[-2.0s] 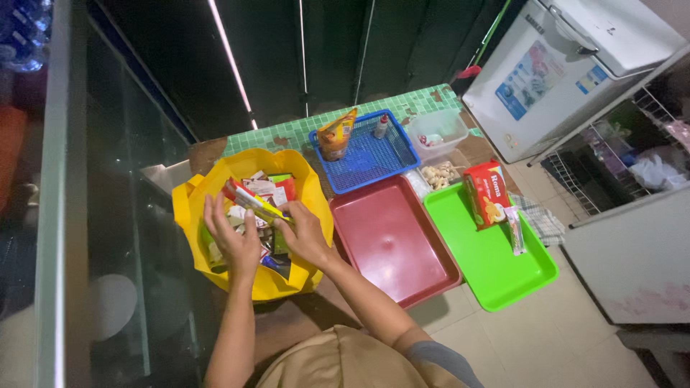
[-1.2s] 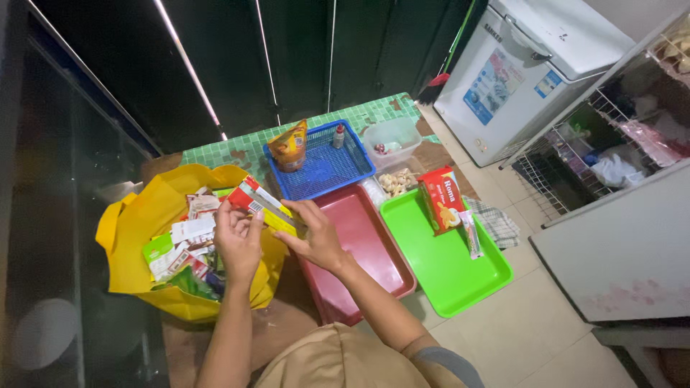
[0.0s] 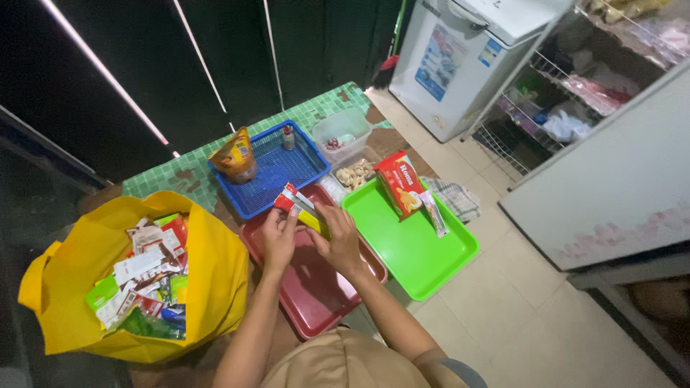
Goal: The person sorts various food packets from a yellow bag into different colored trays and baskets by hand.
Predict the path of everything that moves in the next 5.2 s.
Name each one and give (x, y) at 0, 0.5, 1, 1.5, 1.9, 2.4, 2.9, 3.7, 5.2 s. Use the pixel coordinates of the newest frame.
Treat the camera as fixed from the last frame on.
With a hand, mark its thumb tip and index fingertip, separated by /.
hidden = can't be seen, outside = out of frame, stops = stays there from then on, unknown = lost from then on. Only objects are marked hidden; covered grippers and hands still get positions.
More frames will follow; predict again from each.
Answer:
yellow and red snack bar packet: (302, 209) (352, 214) (395, 223) (412, 222) (410, 222) (412, 224) (413, 226) (420, 226) (420, 226)
left hand: (293, 211)/(295, 204) (349, 213)/(349, 204) (398, 225)/(387, 211) (412, 237)/(415, 216) (413, 241)/(418, 220) (415, 242)/(420, 221) (415, 241)/(418, 217) (387, 233)/(382, 205) (299, 238)/(285, 208)
right hand: (308, 230)/(318, 202) (360, 229)/(369, 213) (405, 235)/(415, 219) (420, 229)/(428, 215) (422, 227)/(426, 217) (422, 226)/(428, 215) (419, 229)/(428, 215) (399, 217)/(407, 198) (310, 219)/(316, 196)

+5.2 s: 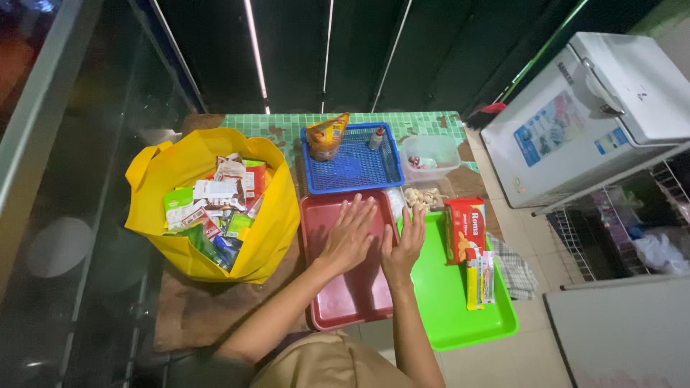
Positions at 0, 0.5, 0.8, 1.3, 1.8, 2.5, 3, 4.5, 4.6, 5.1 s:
white and brown sachet: (217, 193) (217, 193) (217, 193) (217, 193) (217, 193) (213, 195) (209, 183) (331, 222) (338, 221) (352, 220)
left hand: (370, 237)/(373, 205) (309, 211)/(305, 175) (219, 185)/(204, 148) (195, 192)/(185, 164) (206, 201)/(196, 183) (198, 203)/(195, 174) (190, 179)/(187, 167) (322, 209)/(321, 205) (328, 210)/(328, 205) (349, 211)/(350, 205)
right hand: (389, 226)/(405, 207) (338, 204)/(353, 180) (276, 191)/(284, 166) (203, 184)/(197, 160) (210, 202)/(206, 176) (205, 218)/(209, 197) (191, 194)/(199, 178) (354, 225)/(356, 220) (361, 226)/(363, 220) (372, 230)/(376, 222)

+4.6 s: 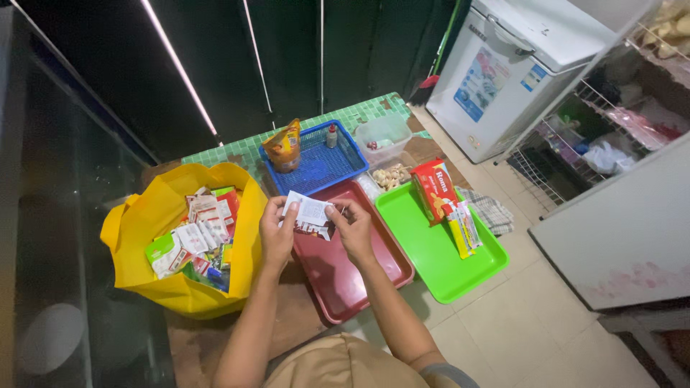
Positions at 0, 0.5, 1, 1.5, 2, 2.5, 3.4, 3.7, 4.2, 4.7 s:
white and brown sachet: (309, 216) (322, 210) (344, 209) (401, 214) (432, 220) (432, 235) (473, 242) (477, 239) (469, 224) (470, 223)
left hand: (295, 205)/(293, 202) (315, 201)/(314, 196) (339, 202)/(339, 197) (396, 206)/(394, 202) (423, 220)/(421, 210) (421, 234)/(422, 227) (463, 247)/(467, 234) (468, 245)/(472, 239) (464, 234)/(465, 224) (465, 229)/(462, 216)
right hand: (329, 210)/(329, 205) (340, 210)/(341, 202) (342, 226)/(359, 200) (399, 231)/(416, 201) (430, 233)/(451, 209) (429, 249)/(446, 224) (469, 255)/(487, 239) (470, 249)/(489, 233) (462, 235)/(478, 220) (466, 232)/(479, 220)

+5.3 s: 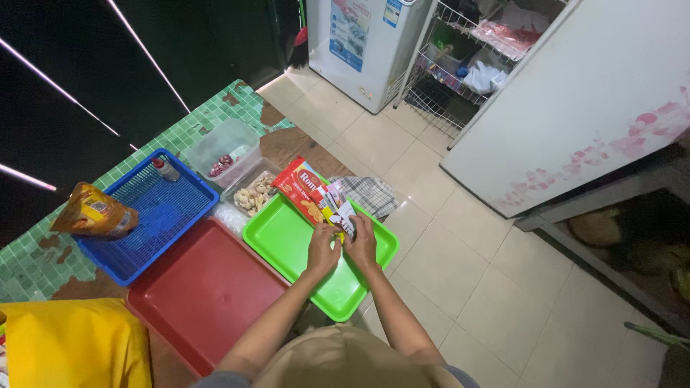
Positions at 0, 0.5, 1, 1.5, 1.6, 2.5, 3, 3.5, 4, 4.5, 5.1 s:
left hand: (338, 240)/(338, 231) (334, 250)/(342, 228) (334, 249)/(341, 225) (336, 250)/(345, 225) (336, 249)/(345, 225) (340, 255)/(342, 223) (337, 252)/(331, 221) (304, 252)/(288, 222) (251, 274)/(230, 245) (193, 304)/(155, 274) (126, 349)/(61, 328)
right hand: (347, 236)/(352, 217) (349, 232)/(353, 219) (346, 231)/(351, 215) (351, 234)/(356, 216) (351, 234)/(356, 216) (352, 232)/(356, 217) (347, 231)/(349, 212) (316, 236)/(321, 213) (264, 262)/(265, 237) (206, 275)/(198, 248) (137, 310)/(117, 287)

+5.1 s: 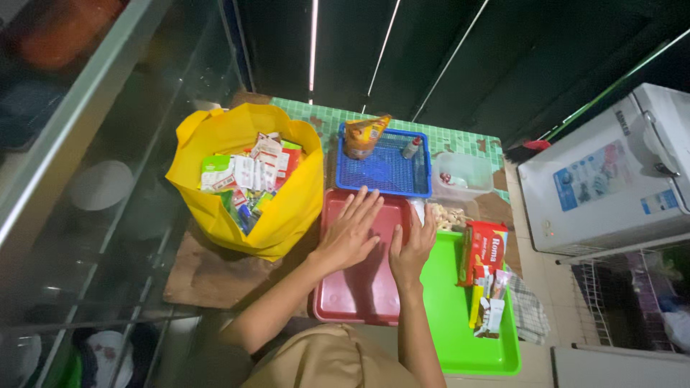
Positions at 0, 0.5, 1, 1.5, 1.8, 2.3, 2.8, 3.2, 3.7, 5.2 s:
small red sachet with white label: (286, 163) (286, 163) (286, 163) (286, 163) (279, 161) (284, 158) (295, 167) (326, 180) (377, 216) (464, 280)
left hand: (378, 240)/(379, 198) (283, 171)/(273, 130) (264, 156)/(261, 127) (268, 168)/(269, 139) (268, 167)/(270, 137) (260, 142)/(270, 139) (286, 150)/(285, 146) (321, 167)/(317, 163) (373, 212)/(380, 188) (458, 275)/(458, 266)
right hand: (398, 226)/(413, 205) (341, 190)/(350, 170) (272, 155)/(273, 130) (284, 163)/(286, 144) (276, 163)/(277, 150) (276, 156)/(286, 143) (306, 161)/(305, 159) (330, 188)/(334, 182) (389, 222)/(393, 216) (463, 291)/(489, 282)

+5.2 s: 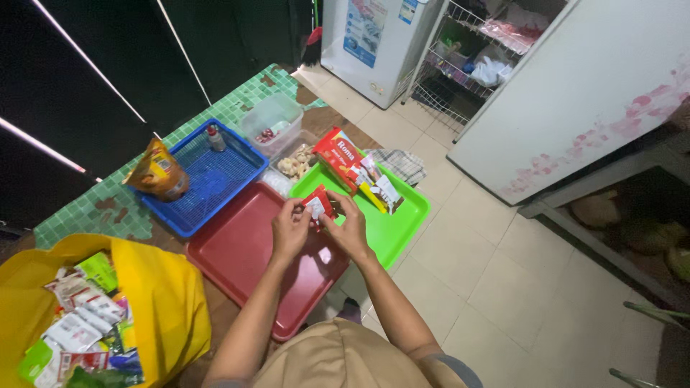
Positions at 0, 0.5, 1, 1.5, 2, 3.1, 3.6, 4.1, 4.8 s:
small red sachet with white label: (317, 206) (370, 194) (389, 197) stops
left hand: (310, 207)/(305, 201) (363, 197)/(358, 190) (383, 203)/(380, 194) (390, 212)/(391, 193) (386, 210)/(388, 195) (349, 207)/(341, 183) (308, 217)/(296, 192) (276, 226)/(258, 200) (221, 247)/(198, 222)
right hand: (321, 216)/(329, 191) (370, 204)/(381, 177) (390, 207)/(399, 183) (392, 202)/(400, 181) (389, 203)/(399, 181) (356, 198)/(364, 177) (311, 207)/(322, 180) (279, 217)/(283, 187) (229, 233)/(228, 199)

